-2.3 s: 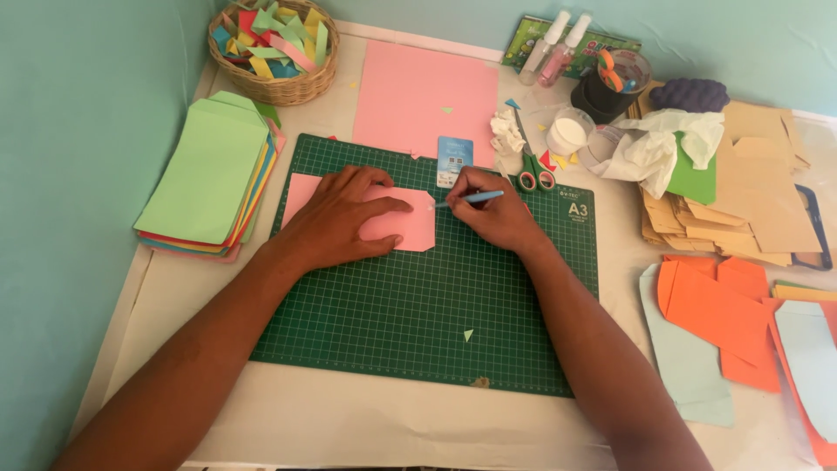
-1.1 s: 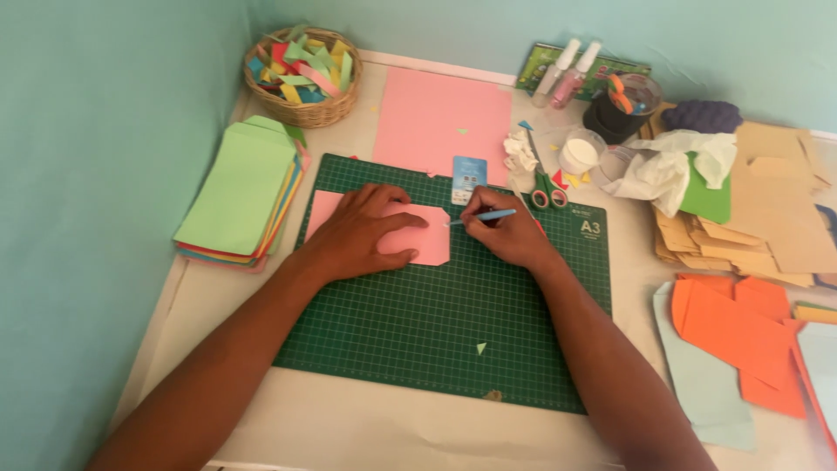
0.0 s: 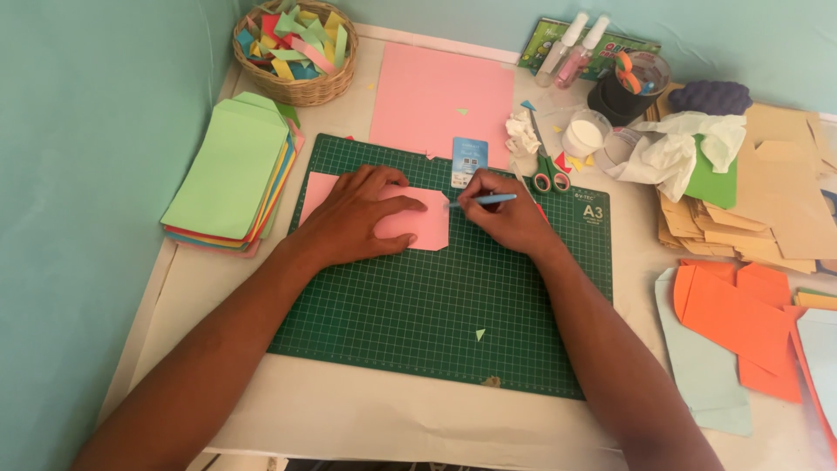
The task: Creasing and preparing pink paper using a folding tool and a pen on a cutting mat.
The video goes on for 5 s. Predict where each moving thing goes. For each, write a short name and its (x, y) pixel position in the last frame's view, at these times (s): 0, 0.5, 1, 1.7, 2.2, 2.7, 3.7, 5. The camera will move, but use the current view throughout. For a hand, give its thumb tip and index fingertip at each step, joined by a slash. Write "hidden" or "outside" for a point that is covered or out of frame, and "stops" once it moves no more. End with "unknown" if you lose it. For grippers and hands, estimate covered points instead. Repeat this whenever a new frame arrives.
right hand: (463, 203)/(462, 199) (463, 199)/(461, 196) (461, 208)/(458, 206) (465, 191)/(464, 189) (465, 208)/(463, 207) (462, 197)/(460, 194) (461, 200)/(459, 200) (459, 221)/(458, 218)

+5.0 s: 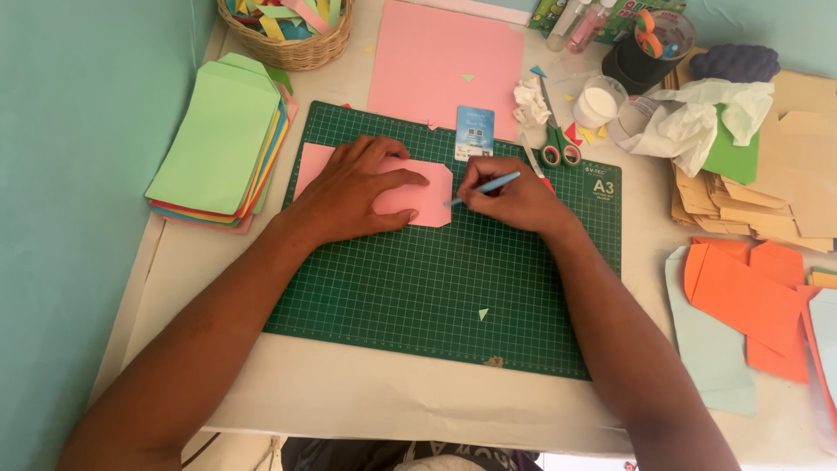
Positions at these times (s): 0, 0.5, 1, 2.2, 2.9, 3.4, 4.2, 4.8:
light blue pen-shaped glue applicator: (485, 187) (488, 185) (489, 174) (489, 173) (490, 177) (494, 172) (487, 168) (493, 174)
right hand: (462, 195)/(461, 192) (465, 193)/(464, 192) (468, 176)/(466, 174) (467, 173)/(465, 175) (465, 180)/(464, 181) (471, 173)/(470, 173) (466, 167)/(466, 166) (471, 178)/(469, 178)

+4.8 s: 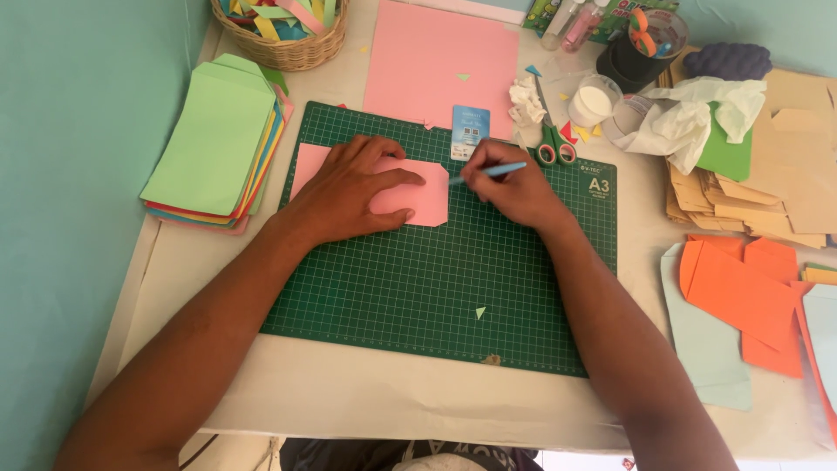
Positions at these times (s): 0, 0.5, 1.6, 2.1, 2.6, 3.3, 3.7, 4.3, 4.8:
light blue pen-shaped glue applicator: (489, 173) (487, 171) (483, 175) (642, 81) (639, 108) (550, 127) (479, 167) (473, 167) (477, 174)
right hand: (467, 177)/(465, 177) (467, 175)/(465, 173) (461, 176)/(460, 177) (619, 73)/(621, 67) (628, 97)/(620, 106) (519, 133)/(520, 130) (457, 173)/(456, 166) (449, 168)/(445, 163) (458, 182)/(453, 178)

